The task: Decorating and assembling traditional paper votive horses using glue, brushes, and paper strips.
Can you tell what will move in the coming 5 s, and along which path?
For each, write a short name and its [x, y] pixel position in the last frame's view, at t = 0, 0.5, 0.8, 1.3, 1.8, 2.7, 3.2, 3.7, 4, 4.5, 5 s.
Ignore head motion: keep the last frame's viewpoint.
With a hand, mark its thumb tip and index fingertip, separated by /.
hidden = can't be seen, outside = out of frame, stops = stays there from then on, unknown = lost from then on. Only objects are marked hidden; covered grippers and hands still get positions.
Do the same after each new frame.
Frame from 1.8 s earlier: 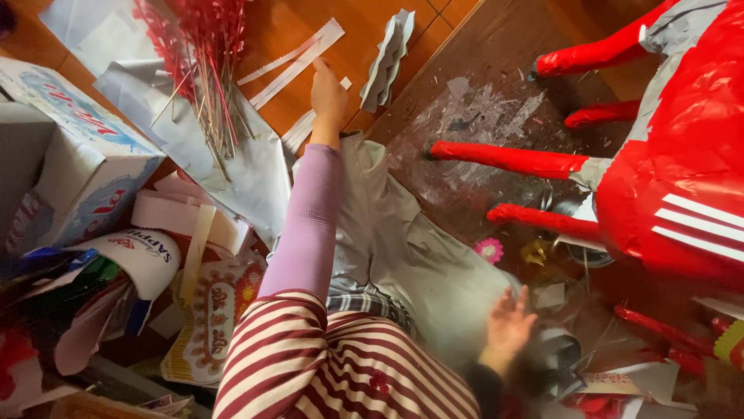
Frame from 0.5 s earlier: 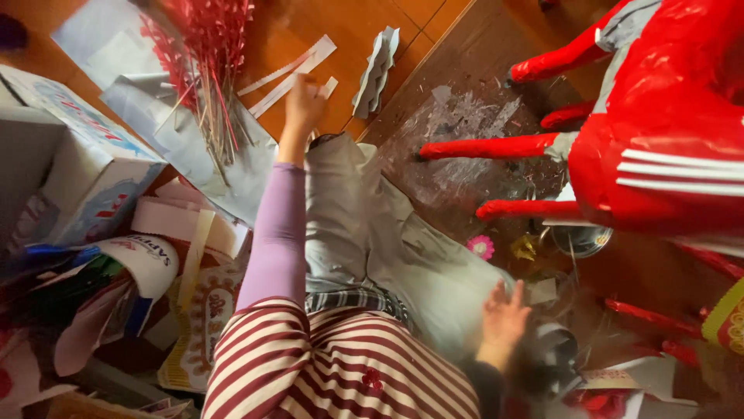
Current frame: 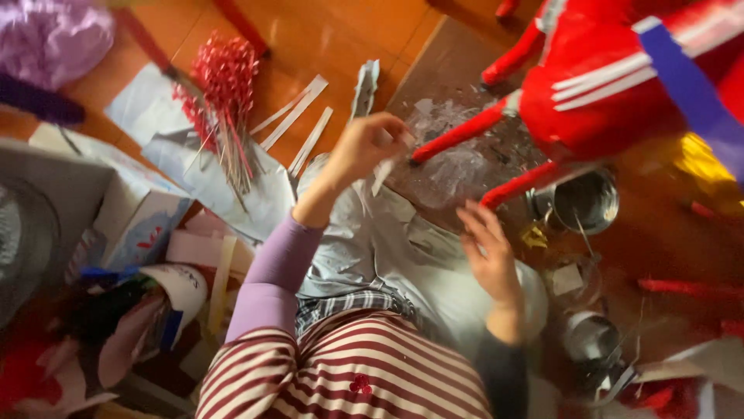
white fringed paper strip: [381, 175] [434, 200] [451, 203] [456, 201] [434, 203] [315, 170] [264, 156] stops
white fringed paper strip: hidden hidden hidden hidden [482, 224] [460, 229] [464, 224] [482, 219] [444, 213] [456, 208] [470, 203]
white fringed paper strip: hidden hidden hidden hidden [484, 223] [467, 235] [475, 222] [503, 227] [553, 227] [554, 218] [555, 206]
left hand: [405, 146]/[407, 134] [464, 199]/[469, 193] [467, 200]/[472, 192] [477, 208]/[480, 181] [457, 183]/[460, 182] [289, 120]/[276, 115] [453, 211]/[464, 194] [473, 206]/[476, 204] [435, 194]/[432, 198] [435, 201]/[437, 199] [475, 200]/[478, 197]
right hand: [462, 237]/[460, 212] [497, 218]/[478, 192] [504, 226]/[485, 197] [503, 210]/[508, 207] [498, 217]/[502, 212] [488, 235]/[490, 230] [487, 215]/[485, 213] [522, 222]/[519, 217] [585, 189]/[583, 189] [573, 173]/[569, 177] [571, 204]/[569, 197]

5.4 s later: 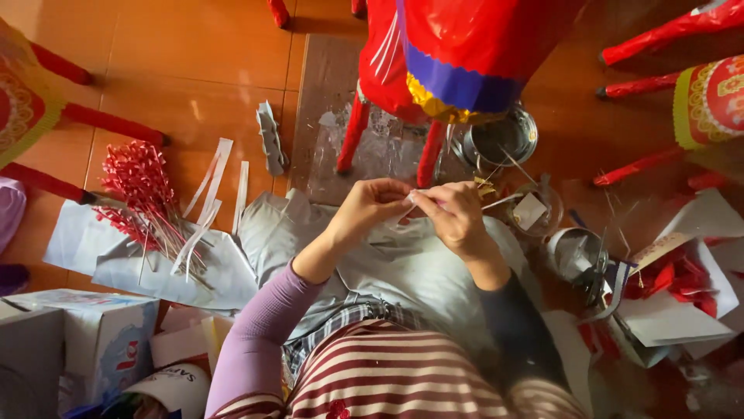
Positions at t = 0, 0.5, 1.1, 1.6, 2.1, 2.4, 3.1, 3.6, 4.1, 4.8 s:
white fringed paper strip: [401, 212] [397, 216] [350, 161] [380, 160] [426, 158] [434, 169] [400, 162] hidden hidden hidden
white fringed paper strip: [414, 203] [407, 205] [514, 169] [497, 136] [461, 165] [485, 162] [462, 132] stops
small gold paper rosette: hidden hidden hidden hidden hidden hidden hidden hidden [520, 226] [500, 226]
small gold paper rosette: hidden hidden hidden hidden hidden hidden hidden hidden [520, 226] [500, 226]
left hand: [408, 202]/[415, 195] [402, 207]/[411, 197] [354, 120]/[355, 96] [388, 69]/[388, 27] [387, 112]/[393, 48] [371, 101]/[384, 47] [337, 101]/[334, 45] [353, 212]/[357, 203] [365, 240]/[369, 229] [402, 244]/[406, 233]
right hand: [425, 201]/[416, 194] [426, 207]/[414, 192] [519, 167]/[513, 144] [514, 123]/[540, 75] [540, 112]/[554, 79] [519, 94]/[541, 86] [500, 96]/[505, 91] [458, 218]/[463, 215] [529, 224]/[528, 222] [508, 223]/[507, 220]

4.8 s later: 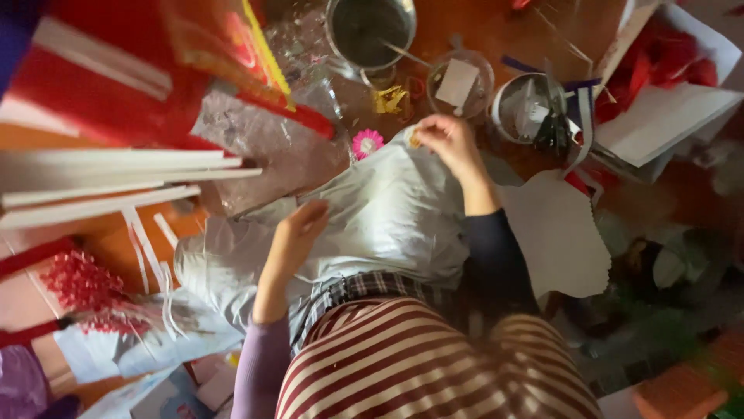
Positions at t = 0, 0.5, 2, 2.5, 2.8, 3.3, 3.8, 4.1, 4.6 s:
small gold paper rosette: [415, 139] [335, 185] [275, 204] [299, 263] [286, 249] [286, 212] hidden hidden hidden
small gold paper rosette: [415, 139] [349, 191] [366, 76] [350, 43] [342, 26] [329, 82] [261, 183] [261, 187] [268, 178]
left hand: [326, 219]/[325, 205] [332, 190]/[330, 180] [268, 206]/[272, 199] [300, 261]/[301, 267] [286, 247]/[289, 249] [281, 219]/[285, 214] [278, 186]/[284, 169] [270, 189]/[281, 173] [269, 185]/[277, 170]
right hand: [420, 132]/[419, 129] [347, 185]/[341, 176] [372, 71]/[370, 68] [334, 11]/[335, 12] [339, 27]/[337, 30] [339, 82]/[332, 75] [281, 193]/[256, 188] [281, 196]/[265, 194] [284, 188]/[256, 186]

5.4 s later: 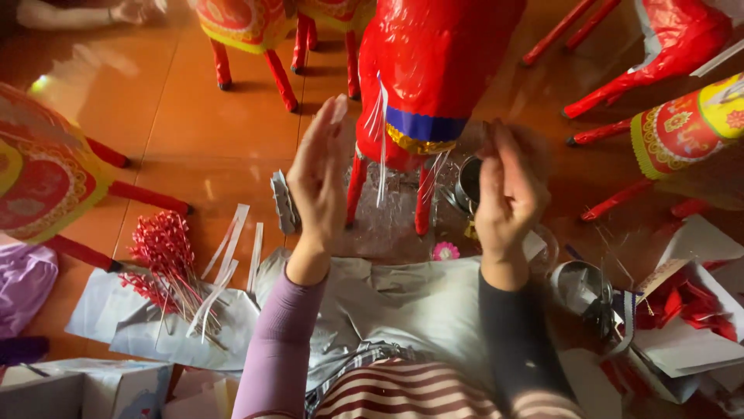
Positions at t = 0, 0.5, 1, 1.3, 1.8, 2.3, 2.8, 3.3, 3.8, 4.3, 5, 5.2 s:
small gold paper rosette: [339, 109] [386, 81] [386, 88] [382, 84] [380, 90] hidden hidden hidden hidden hidden hidden hidden
black and white paper eye cutout: hidden hidden hidden hidden hidden hidden hidden hidden [425, 280] [386, 283] [379, 277] [377, 276]
left hand: [335, 139]/[326, 104] [380, 140]/[377, 88] [388, 146]/[383, 100] [385, 150]/[379, 101] [376, 155]/[375, 99] [295, 154]/[317, 129] [369, 329]/[374, 332] [351, 285]/[357, 281] [416, 289]/[422, 279] [384, 281]/[386, 280] [378, 274]/[380, 273] [376, 273]/[378, 272]
right hand: [494, 160]/[499, 128] [481, 142]/[489, 104] [474, 138]/[483, 103] [488, 125]/[490, 107] [467, 114]/[477, 107] [427, 216]/[430, 206] [521, 265]/[518, 266] [538, 258]/[544, 251] [428, 284]/[434, 271] [457, 277]/[461, 276] [575, 294]/[571, 284] [574, 295]/[569, 283]

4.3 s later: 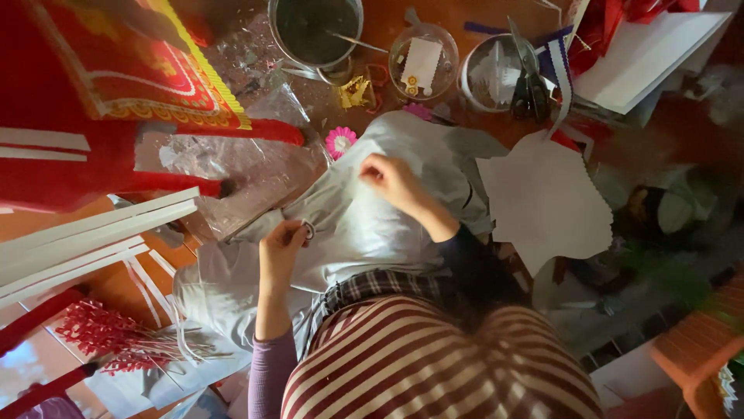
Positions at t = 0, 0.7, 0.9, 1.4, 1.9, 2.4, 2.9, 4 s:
black and white paper eye cutout: [307, 230] [296, 232] [294, 231] [292, 231] [294, 230] [285, 234] stops
white card with serrated edge: [421, 64] [421, 64] [421, 64] [421, 64] [421, 64] [413, 71] [410, 78] [410, 78]
left hand: [303, 231]/[305, 228] [292, 231]/[295, 226] [290, 230]/[292, 227] [287, 230]/[290, 227] [290, 230]/[293, 227] [280, 235]/[283, 231] stops
right hand: [358, 181]/[361, 176] [498, 76]/[489, 66] [497, 79]/[486, 68] [489, 82]/[478, 73] [446, 76]/[432, 64] [436, 67]/[429, 54] [493, 89]/[488, 79] [492, 93]/[487, 86]

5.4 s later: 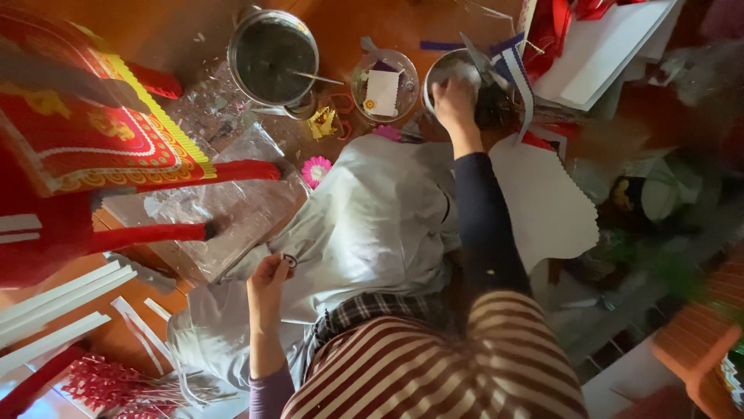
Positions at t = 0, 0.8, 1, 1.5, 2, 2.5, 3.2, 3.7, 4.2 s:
black-handled scissors: [491, 84] [491, 84] [491, 84] [471, 78] [498, 155] [482, 140] [482, 140] [482, 140] hidden
bunch of white paper cutouts: [456, 77] [469, 87] [452, 93] [452, 100] [452, 100] [458, 94] [469, 78] stops
right hand: [436, 85]/[450, 71] [473, 94]/[471, 85] [457, 102]/[462, 93] [482, 100]/[489, 72] [497, 170]/[506, 157] [465, 114]/[465, 101] [474, 92]/[484, 64] [469, 93]/[473, 73] [449, 96]/[464, 85]

